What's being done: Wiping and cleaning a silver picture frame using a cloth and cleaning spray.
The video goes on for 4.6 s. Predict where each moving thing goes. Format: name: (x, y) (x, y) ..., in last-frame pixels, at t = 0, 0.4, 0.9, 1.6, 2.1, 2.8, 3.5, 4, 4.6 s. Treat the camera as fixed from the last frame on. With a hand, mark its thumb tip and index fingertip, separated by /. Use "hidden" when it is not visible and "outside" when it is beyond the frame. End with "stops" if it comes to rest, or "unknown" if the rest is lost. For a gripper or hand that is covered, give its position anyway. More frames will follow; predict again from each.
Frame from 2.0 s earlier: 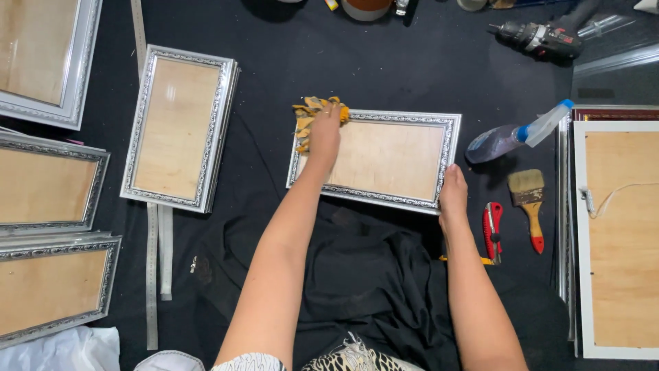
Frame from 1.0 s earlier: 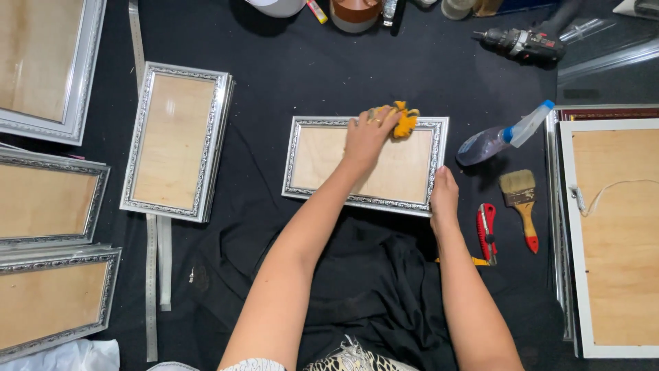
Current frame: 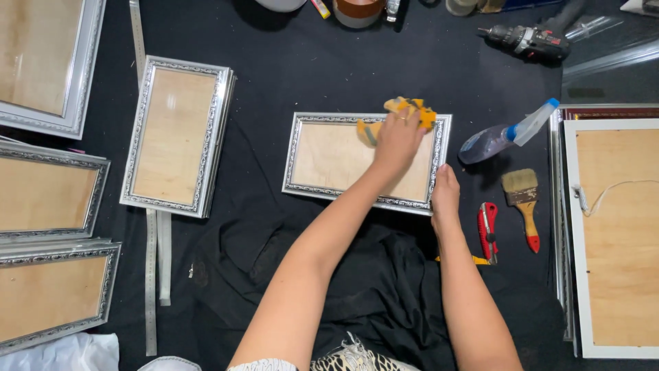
yellow and black striped cloth: (402, 116) (414, 117) (309, 112) (418, 119) (381, 118) (305, 115) (423, 122) (419, 160) (419, 144)
left hand: (424, 126)/(418, 110) (414, 130)/(423, 115) (307, 120)/(310, 109) (426, 131)/(436, 117) (380, 129)/(391, 117) (313, 125)/(316, 112) (426, 141)/(442, 123) (440, 174)/(443, 167) (446, 158)/(447, 148)
right hand: (441, 161)/(440, 158) (444, 162)/(442, 158) (441, 159)/(441, 157) (441, 161)/(439, 158) (440, 160)/(438, 157) (440, 159)/(438, 156) (465, 161)/(434, 154) (465, 159)/(440, 164) (467, 164)/(426, 161)

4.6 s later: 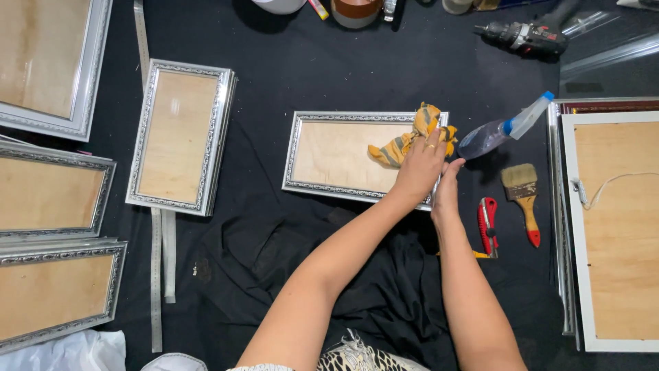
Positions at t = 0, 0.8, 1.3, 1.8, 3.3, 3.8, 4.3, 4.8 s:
yellow and black striped cloth: (416, 137) (409, 169) (412, 125) (403, 170) (405, 162) (400, 183) (408, 134) (405, 149)
left hand: (443, 150)/(444, 141) (429, 184)/(432, 178) (431, 131)/(436, 122) (420, 189)/(425, 182) (424, 181)/(429, 172) (414, 202)/(418, 198) (426, 140)/(431, 131) (424, 165)/(429, 154)

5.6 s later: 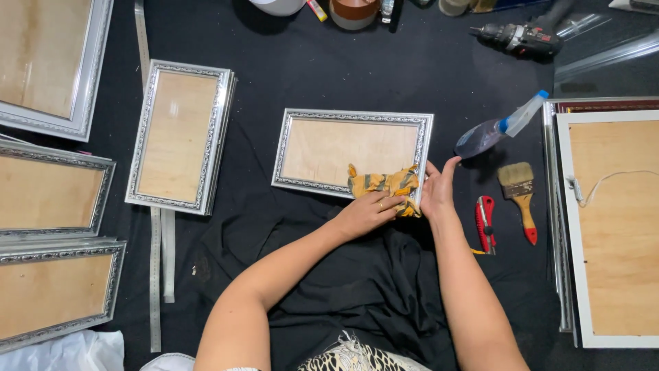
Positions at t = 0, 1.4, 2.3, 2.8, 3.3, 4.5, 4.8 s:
yellow and black striped cloth: (385, 187) (384, 185) (347, 181) (348, 180) (348, 177) (375, 200) (317, 179)
left hand: (396, 214)/(393, 209) (412, 203)/(403, 206) (367, 199)/(356, 200) (370, 199)/(359, 199) (370, 193)/(362, 197) (379, 213)/(386, 210) (319, 184)/(326, 177)
right hand: (462, 155)/(412, 151) (454, 149)/(414, 152) (443, 145)/(415, 154) (441, 148)/(419, 158) (428, 156)/(423, 169) (424, 176)/(412, 181) (427, 177)/(414, 182)

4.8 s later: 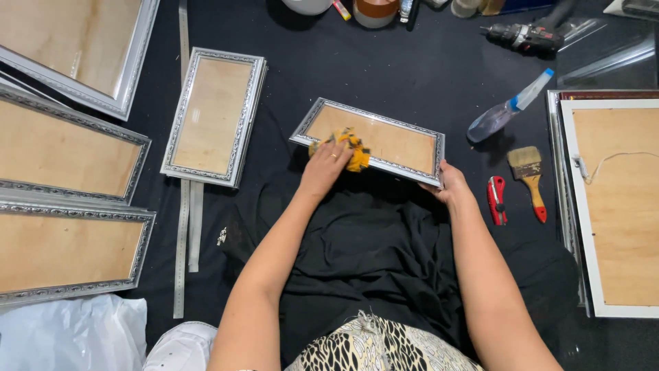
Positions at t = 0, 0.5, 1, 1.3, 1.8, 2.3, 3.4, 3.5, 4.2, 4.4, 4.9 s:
yellow and black striped cloth: (344, 150) (370, 161) (344, 146) (335, 144) (407, 155) (320, 130) (328, 124) (339, 122) (344, 112) (313, 109) (314, 106)
left hand: (345, 156)/(352, 149) (385, 171)/(390, 163) (340, 150)/(342, 146) (348, 148)/(350, 141) (410, 160)/(413, 156) (330, 145)/(330, 133) (337, 133)/(335, 118) (351, 130)/(350, 116) (344, 118)/(345, 111) (316, 117)/(314, 105) (318, 111)/(317, 100)
right hand: (443, 157)/(431, 164) (445, 161)/(434, 168) (447, 160)/(436, 168) (443, 161)/(436, 168) (443, 164)/(431, 172) (443, 156)/(431, 166) (444, 137)/(438, 146) (443, 137)/(438, 146) (446, 135)/(440, 148) (441, 132)/(435, 143) (441, 138)/(436, 147)

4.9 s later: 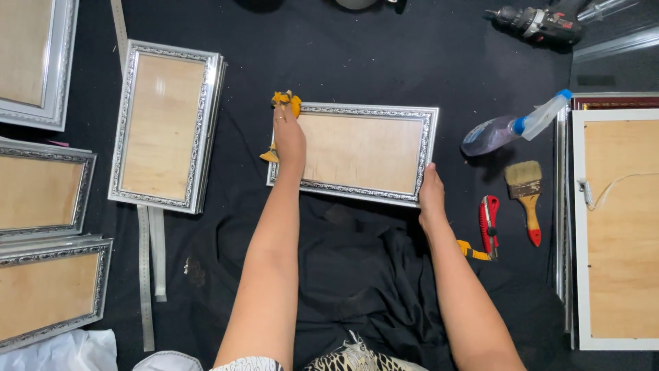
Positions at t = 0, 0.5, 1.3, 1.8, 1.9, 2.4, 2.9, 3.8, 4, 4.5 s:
yellow and black striped cloth: (284, 113) (310, 113) (375, 127) (393, 124) (398, 136) (404, 123) (408, 130) (397, 188) (397, 193) (374, 183)
left hand: (290, 119)/(287, 106) (316, 123)/(315, 107) (393, 126)/(399, 115) (407, 131)/(422, 117) (416, 146)/(428, 133) (420, 127)/(428, 114) (429, 132)/(432, 124) (416, 203)/(420, 197) (417, 206)/(421, 199) (379, 202)/(379, 195)
right hand: (431, 162)/(425, 165) (426, 159)/(418, 163) (431, 163)/(423, 166) (431, 163)/(422, 165) (431, 163)/(422, 165) (435, 163)/(424, 163) (452, 164)/(421, 168) (459, 164)/(413, 171) stops

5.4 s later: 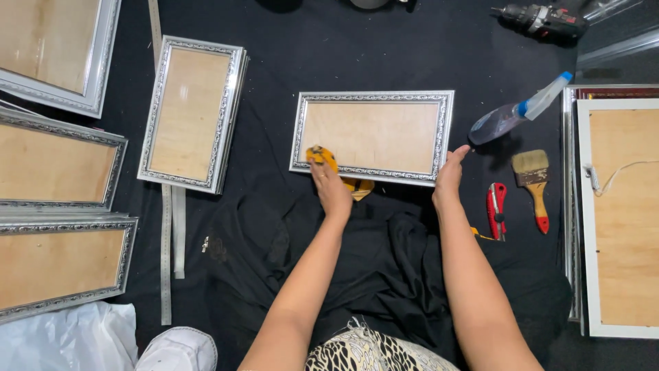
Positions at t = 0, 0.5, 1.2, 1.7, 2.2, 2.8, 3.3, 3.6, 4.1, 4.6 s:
small silver picture frame: (371, 136) (370, 137) (372, 136) (380, 129) (381, 129) (381, 133) (378, 135) (379, 135) (365, 139) (338, 149)
yellow and black striped cloth: (327, 167) (318, 166) (304, 161) (302, 133) (308, 115) (305, 141) (317, 130) (310, 156) (207, 235) (139, 266)
left hand: (334, 184)/(324, 164) (331, 184)/(314, 163) (312, 171)/(298, 157) (303, 144)/(299, 128) (317, 132)/(313, 114) (313, 159)/(310, 143) (320, 150)/(327, 133) (298, 163)/(303, 136) (205, 250)/(181, 224) (145, 282)/(100, 260)
right hand: (466, 142)/(424, 151) (462, 140)/(426, 148) (460, 138)/(434, 148) (460, 139)/(448, 150) (459, 135)/(450, 145) (461, 135)/(452, 145) (456, 141)/(450, 149) (456, 145)/(450, 150) (440, 147)/(431, 142) (415, 147)/(403, 143)

